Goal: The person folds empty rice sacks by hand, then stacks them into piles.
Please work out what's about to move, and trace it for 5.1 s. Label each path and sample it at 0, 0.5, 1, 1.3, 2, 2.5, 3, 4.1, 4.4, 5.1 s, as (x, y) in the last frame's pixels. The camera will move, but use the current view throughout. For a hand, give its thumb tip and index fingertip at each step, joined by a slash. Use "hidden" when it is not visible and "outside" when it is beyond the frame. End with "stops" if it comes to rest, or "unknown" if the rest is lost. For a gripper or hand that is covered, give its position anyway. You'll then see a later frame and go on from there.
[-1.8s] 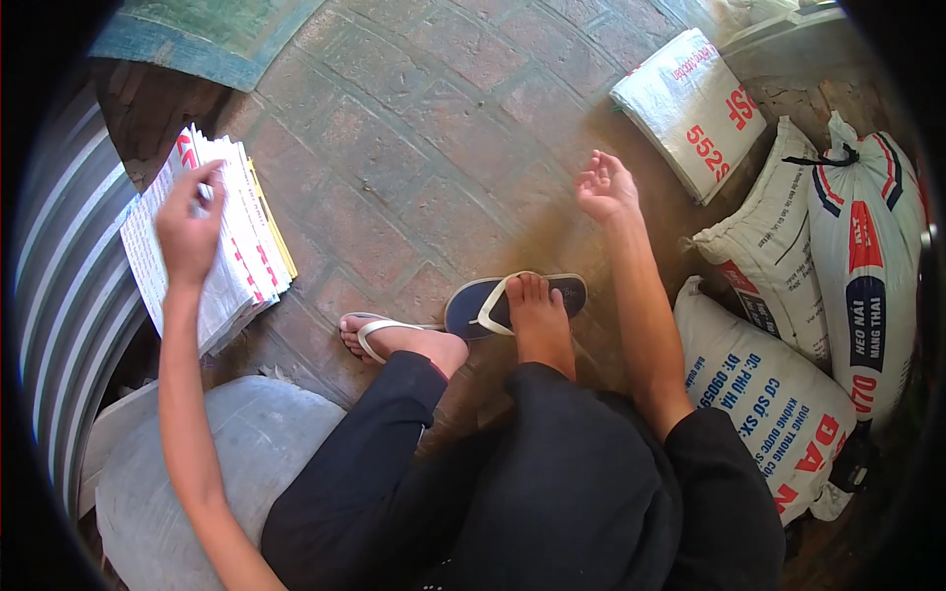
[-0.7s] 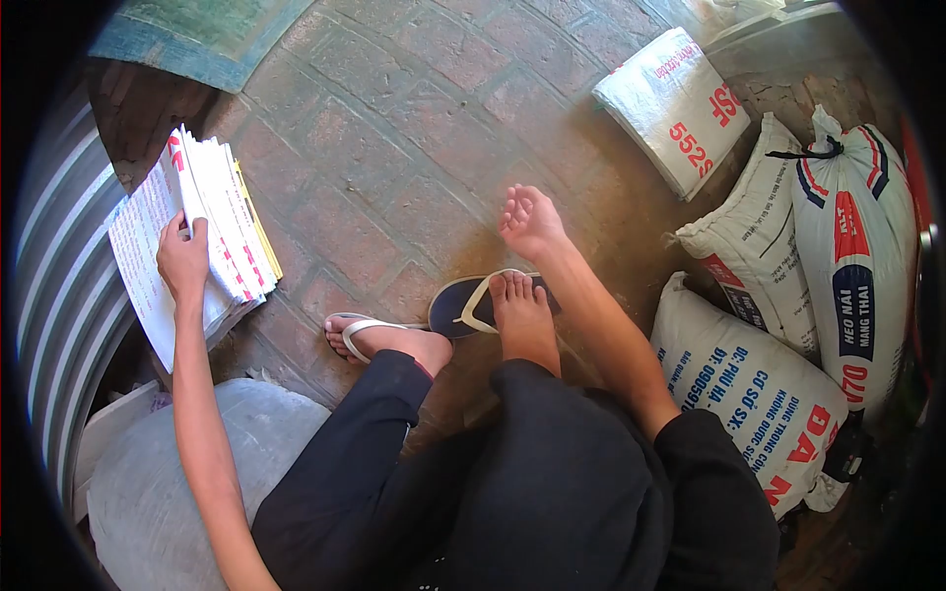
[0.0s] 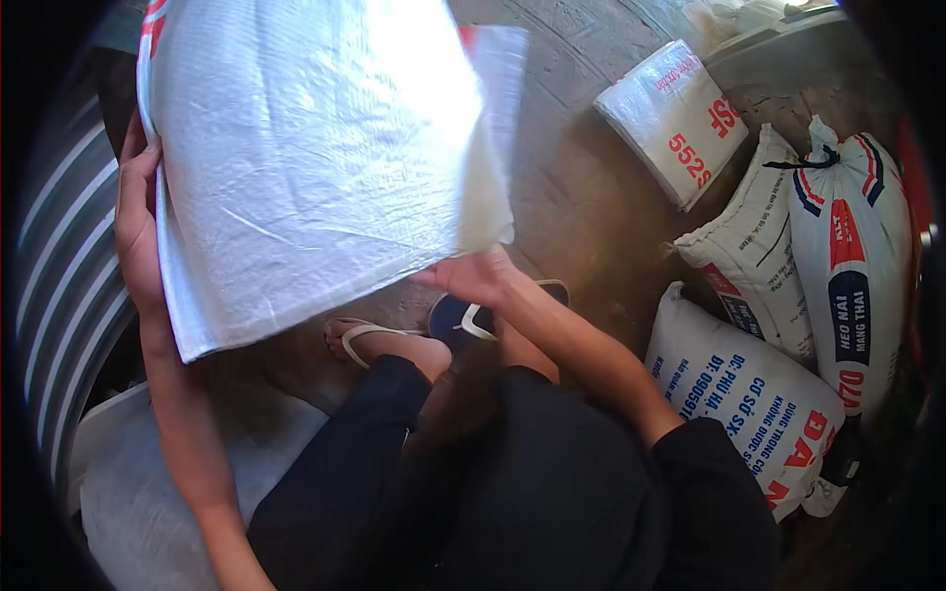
white woven sack with red print: (325, 170) (438, 132) (445, 119) (441, 119) (443, 117) (421, 123) (433, 118) (491, 119) (502, 115) (439, 110)
left hand: (155, 142)/(172, 107) (346, 241)/(327, 197) (381, 253)/(388, 223) (379, 244)/(373, 216) (358, 233)/(355, 207) (356, 230)/(341, 205) (322, 204)/(316, 193) (201, 191)/(201, 196) (215, 178)/(218, 180) (167, 190)/(175, 193)
right hand: (463, 197)/(420, 208) (551, 178)/(552, 184) (558, 155)/(549, 160) (544, 163)/(539, 164) (546, 166)/(536, 172) (521, 177)/(512, 186) (567, 161)/(557, 157) (693, 184)/(691, 182) (704, 167)/(698, 163) (535, 204)/(522, 173)

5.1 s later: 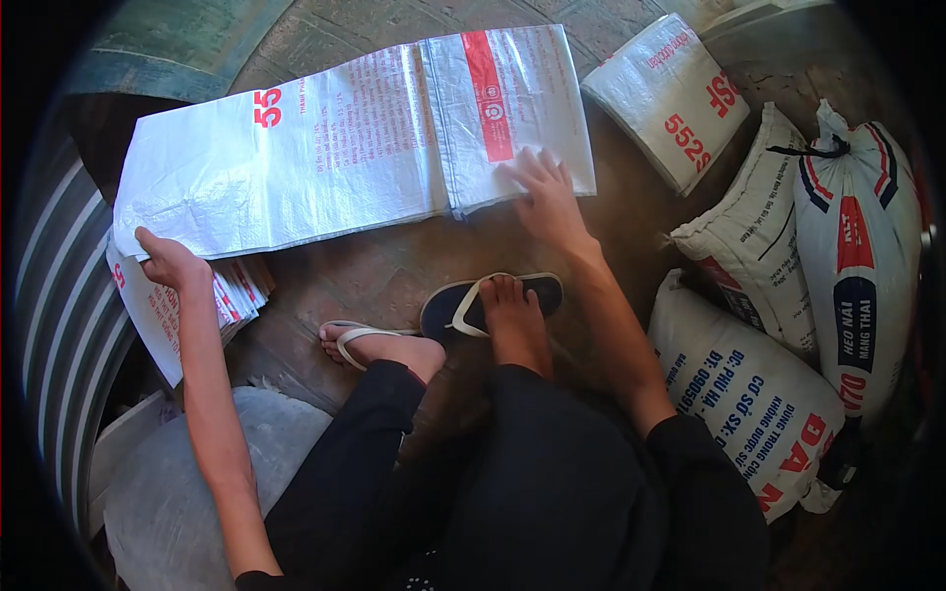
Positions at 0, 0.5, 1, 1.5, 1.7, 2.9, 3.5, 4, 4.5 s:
white woven sack with red print: (377, 140) (400, 134) (426, 129) (427, 131) (425, 132) (488, 134) (461, 147) (408, 179) (438, 167)
left hand: (145, 227)/(154, 224) (271, 194)/(261, 172) (322, 234)/(297, 213) (295, 241)/(290, 238) (276, 236)/(281, 230) (419, 272)/(425, 258) (405, 234)/(400, 228) (371, 237)/(374, 232) (403, 237)/(402, 224)
right hand: (521, 197)/(505, 166) (507, 200)/(495, 176) (502, 201)/(492, 180) (458, 219)/(451, 180) (422, 234)/(408, 190) (458, 207)/(455, 216) (434, 234)/(434, 242) (430, 258)/(435, 267) (495, 185)/(493, 175)

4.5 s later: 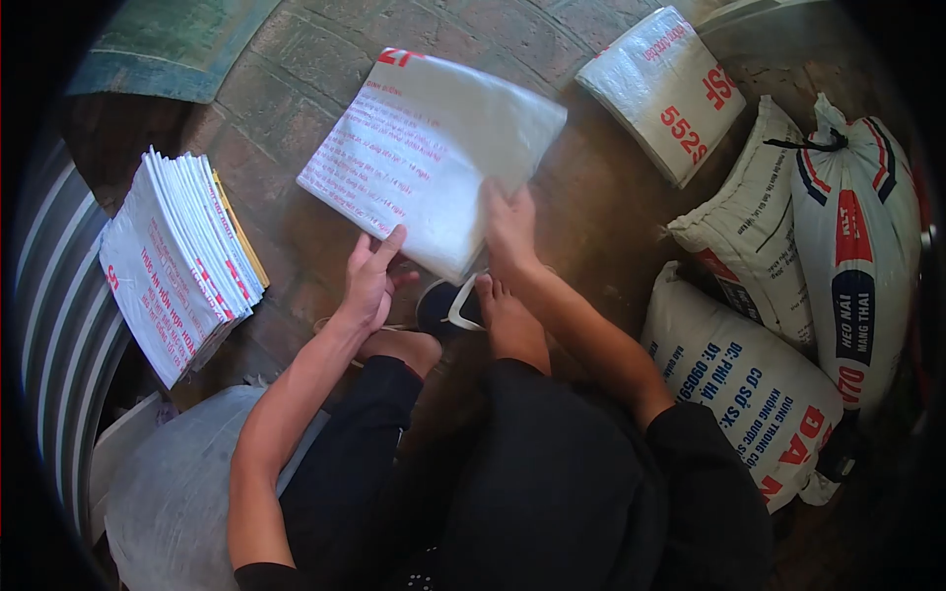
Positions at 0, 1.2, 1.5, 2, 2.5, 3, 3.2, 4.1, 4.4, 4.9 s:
white woven sack with red print: (433, 160) (671, 92) stops
white woven sack with red print: (155, 273) (155, 273) (155, 273) (143, 277) (146, 280) (145, 279) (147, 281) (320, 206) (387, 145) (420, 134)
left hand: (398, 231)/(397, 218) (396, 255)/(403, 243) (199, 215)/(193, 204) (181, 242)/(165, 239) (190, 242)/(171, 238) (192, 248)/(174, 236) (196, 250)/(175, 234) (227, 195)/(219, 150) (233, 216)/(221, 189) (391, 262)/(388, 234)
right hand: (491, 177)/(489, 168) (650, 113)/(640, 110) (585, 145)/(582, 142) (526, 165)/(524, 160) (516, 172)/(513, 167) (517, 175)/(514, 170) (518, 175)/(515, 171) (475, 161)/(445, 181) (545, 151)/(561, 129) (450, 244)/(442, 221)

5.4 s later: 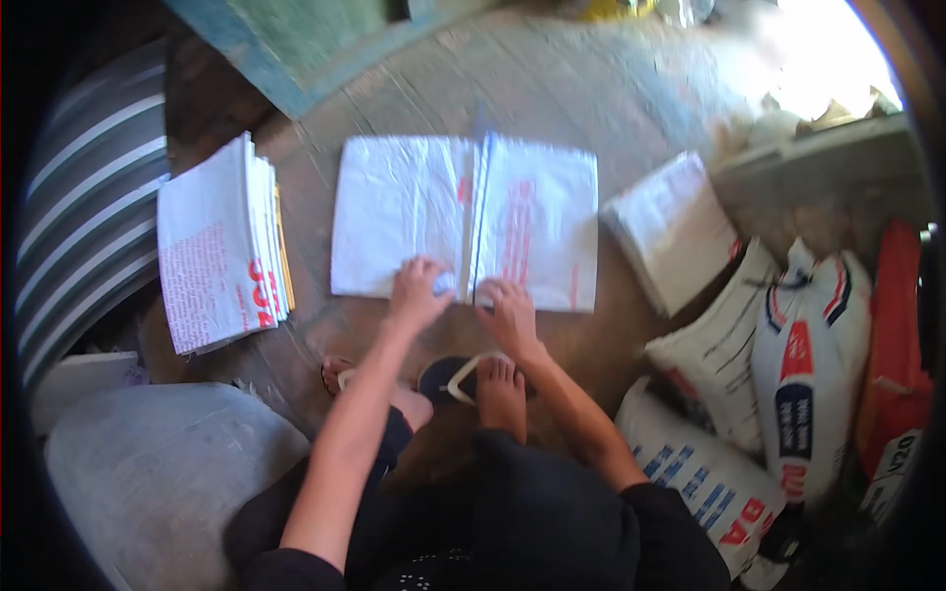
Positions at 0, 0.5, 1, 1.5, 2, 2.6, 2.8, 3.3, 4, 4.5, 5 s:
white woven sack with red print: (467, 222) (467, 216) (491, 192) (547, 197) (560, 194) (541, 224) (519, 216) (462, 209) (528, 212) (526, 219) (536, 221)
left hand: (448, 292)/(443, 268) (281, 232)/(286, 230) (311, 239)/(315, 238) (443, 229)/(433, 204) (406, 262)/(383, 261) (344, 256)/(345, 254) (366, 256)/(364, 251) (386, 263)/(372, 259) (523, 292)/(529, 269) (466, 278)/(446, 260) (474, 266)/(477, 255)
right hand: (481, 305)/(484, 290) (736, 218)/(739, 220) (724, 245)/(738, 251) (512, 245)/(505, 240) (542, 260)/(557, 259) (643, 261)/(642, 272) (627, 260)/(647, 262) (552, 294)/(546, 280) (599, 254)/(570, 255) (577, 271)/(585, 268) (586, 269)/(568, 261)

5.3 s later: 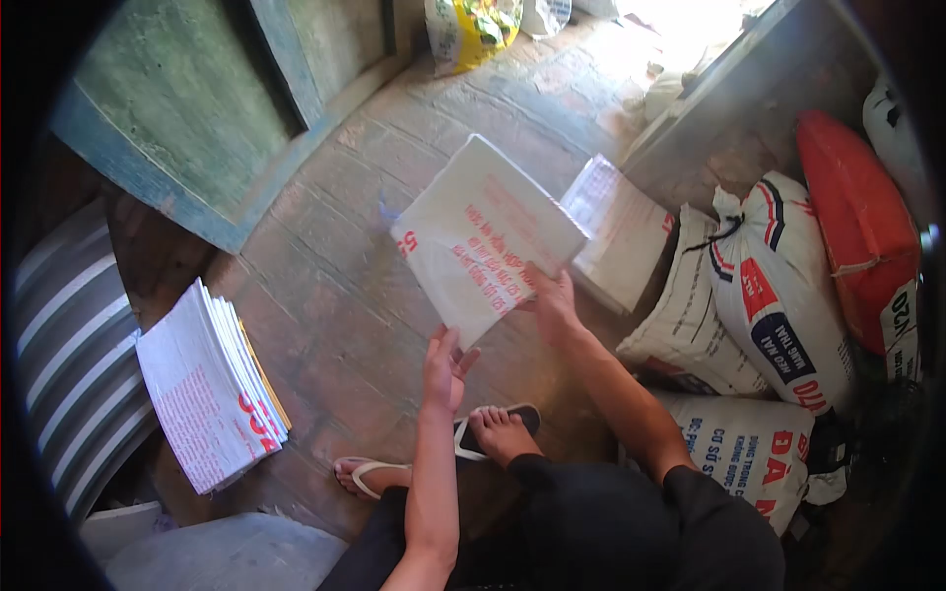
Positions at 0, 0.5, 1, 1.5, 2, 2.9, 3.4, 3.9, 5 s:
white woven sack with red print: (488, 236) (605, 228) stops
white woven sack with red print: (198, 389) (198, 389) (198, 389) (198, 389) (197, 401) (247, 361) (390, 314) (412, 296) (421, 291)
left hand: (451, 332)/(449, 320) (419, 330)/(426, 317) (416, 330)/(425, 323) (263, 347)/(264, 333) (237, 438)/(241, 464) (311, 361)/(316, 361) (454, 334)/(457, 343) (343, 339)/(339, 338) (405, 375)/(405, 352)
right hand: (529, 262)/(528, 254) (605, 263)/(604, 265) (602, 272)/(594, 268) (428, 336)/(421, 341) (571, 289)/(571, 290) (503, 308)/(491, 304) (467, 318)/(457, 323) (512, 285)/(507, 287) (471, 371)/(460, 361)

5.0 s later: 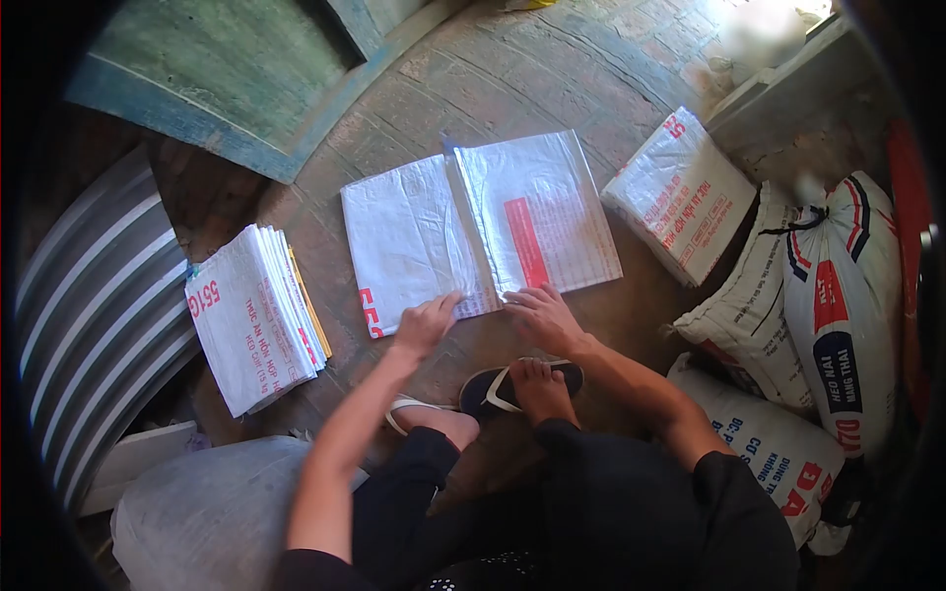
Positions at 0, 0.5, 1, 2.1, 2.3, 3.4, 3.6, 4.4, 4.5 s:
white woven sack with red print: (477, 229) (460, 246) (433, 232) (456, 231) (455, 228) (510, 233) (512, 234) (662, 151) (691, 152)
left hand: (450, 315)/(453, 292) (227, 313)/(230, 309) (278, 317)/(278, 315) (357, 333)/(355, 326) (335, 316)/(334, 309) (486, 309)/(469, 302) (496, 316)/(489, 309) (481, 329)/(489, 319) (478, 329)/(486, 319)
right hand: (519, 320)/(509, 308) (696, 199)/(714, 186) (680, 208)/(670, 201) (530, 328)/(518, 298) (499, 337)/(497, 302) (560, 293)/(555, 300) (564, 289)/(562, 301) (698, 189)/(703, 179) (712, 208)/(714, 203)

